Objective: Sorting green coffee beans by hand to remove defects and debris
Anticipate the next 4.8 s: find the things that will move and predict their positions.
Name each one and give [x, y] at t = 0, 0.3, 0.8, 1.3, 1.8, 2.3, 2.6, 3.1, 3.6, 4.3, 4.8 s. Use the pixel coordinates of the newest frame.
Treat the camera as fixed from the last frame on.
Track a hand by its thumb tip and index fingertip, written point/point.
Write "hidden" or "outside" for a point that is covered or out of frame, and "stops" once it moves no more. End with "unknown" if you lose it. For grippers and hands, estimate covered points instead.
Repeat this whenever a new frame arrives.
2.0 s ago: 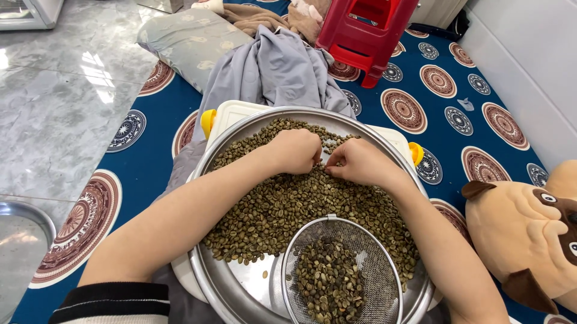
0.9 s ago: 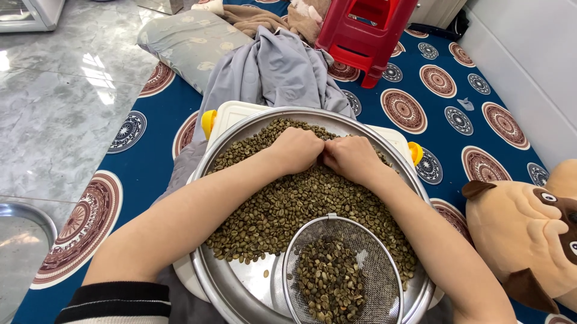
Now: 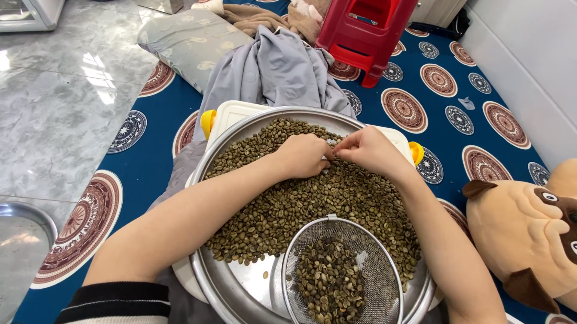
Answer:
left hand: [324, 162]/[327, 161] [320, 157]/[321, 158] [313, 152]/[314, 154] [322, 162]/[323, 162] [324, 161]/[322, 159] [325, 147]/[320, 150] [315, 135]/[314, 138] [317, 155]/[316, 156] [312, 154]/[312, 152] [354, 128]/[356, 136] [347, 268]/[365, 253]
right hand: [344, 155]/[336, 153] [340, 161]/[335, 157] [338, 162]/[333, 160] [343, 164]/[339, 163] [340, 162]/[336, 161] [337, 160]/[335, 157] [344, 130]/[349, 136] [331, 158]/[330, 156] [328, 152]/[327, 156] [351, 241]/[345, 273] [428, 262]/[392, 276]

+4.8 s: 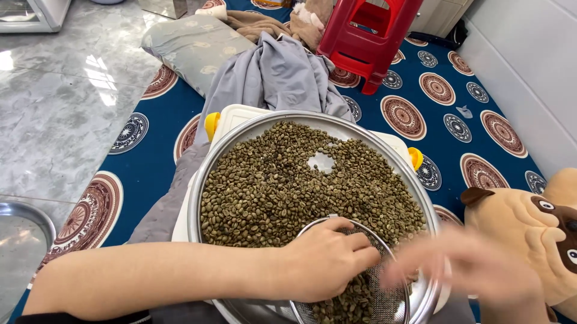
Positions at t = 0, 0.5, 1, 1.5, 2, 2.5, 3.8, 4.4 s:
pile of green coffee beans: [303, 192] [294, 195] [295, 200] [298, 197] stops
left hand: [349, 271]/[367, 257] [352, 284]/[370, 271] [266, 137]/[271, 120] [273, 137]/[274, 134] [279, 147]/[281, 144] [285, 155]/[286, 159] [288, 164]/[288, 159] [286, 157]/[286, 155]
right hand: [430, 264]/[394, 278] [270, 155]/[263, 145] [274, 169]/[267, 149] [317, 143]/[308, 134] [303, 163]/[303, 158] [301, 166]/[310, 160] [316, 140]/[311, 144] [307, 167]/[307, 166]

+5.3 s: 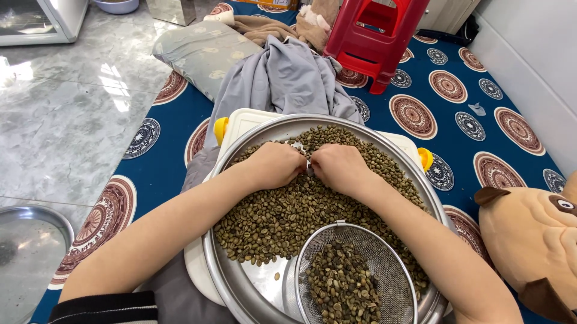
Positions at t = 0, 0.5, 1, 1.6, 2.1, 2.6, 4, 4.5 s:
left hand: [294, 169]/[295, 170] [297, 139]/[294, 150] [303, 161]/[299, 166] [297, 162]/[294, 164] [299, 132]/[298, 137] [296, 154]/[298, 155] [302, 162]/[303, 161] [300, 152]/[300, 157]
right hand: [319, 164]/[322, 166] [326, 154]/[321, 152] [321, 161]/[317, 161] [314, 162]/[314, 160] [321, 150]/[319, 148] [315, 158]/[313, 155] [324, 157]/[319, 158] [319, 161]/[316, 161]

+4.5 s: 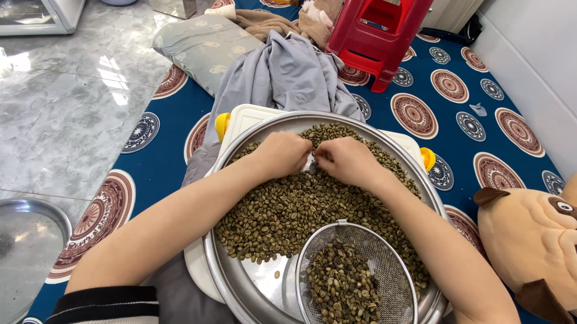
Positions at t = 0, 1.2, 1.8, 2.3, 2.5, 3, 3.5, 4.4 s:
left hand: [304, 148]/[303, 154] [295, 148]/[292, 147] [315, 134]/[310, 144] [308, 158]/[307, 159] [309, 165]/[307, 163] [302, 152]/[301, 156] [304, 154]/[301, 154] [312, 168]/[314, 167]
right hand: [322, 158]/[319, 158] [319, 158]/[322, 156] [309, 151]/[305, 148] [324, 166]/[321, 163] [323, 165]/[322, 164] [329, 150]/[327, 151] [316, 165]/[317, 159] [337, 145]/[326, 144]

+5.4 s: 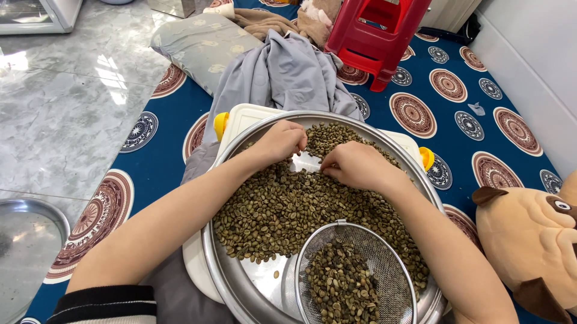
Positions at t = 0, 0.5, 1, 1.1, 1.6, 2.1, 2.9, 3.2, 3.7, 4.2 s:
left hand: [303, 139]/[305, 148] [303, 154]/[308, 155] [309, 142]/[306, 144] [308, 127]/[304, 129] [299, 146]/[304, 148] [300, 149]/[297, 148] [304, 129]/[300, 132] [299, 138]/[299, 147] [297, 151]/[300, 151] [303, 143]/[298, 143]
right hand: [329, 171]/[327, 171] [324, 173]/[324, 172] [338, 133]/[335, 140] [341, 138]/[333, 139] [325, 149]/[315, 148] [316, 158]/[310, 152] [332, 135]/[323, 140] [320, 147]/[312, 142] [314, 149]/[312, 145] [313, 151]/[314, 151]

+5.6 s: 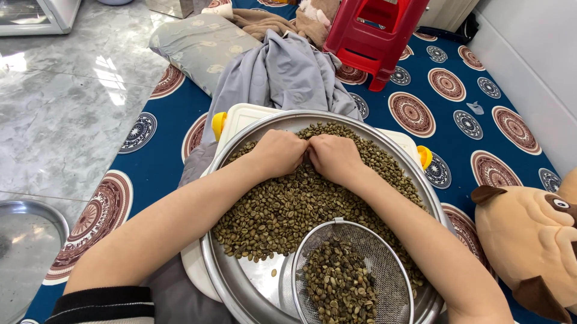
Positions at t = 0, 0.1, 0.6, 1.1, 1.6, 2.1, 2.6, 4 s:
left hand: [299, 152]/[295, 151] [299, 153]/[293, 152] [303, 129]/[299, 132] [307, 124]/[296, 142] [305, 132]/[296, 150] [311, 121]/[303, 146] [303, 157]/[304, 159] [309, 130]/[308, 151]
right hand: [312, 150]/[316, 150] [313, 149]/[319, 152] [313, 147]/[310, 148] [316, 150]/[311, 145] [318, 163]/[318, 161] [310, 150]/[303, 146] [325, 165]/[323, 163] [312, 151]/[312, 148]

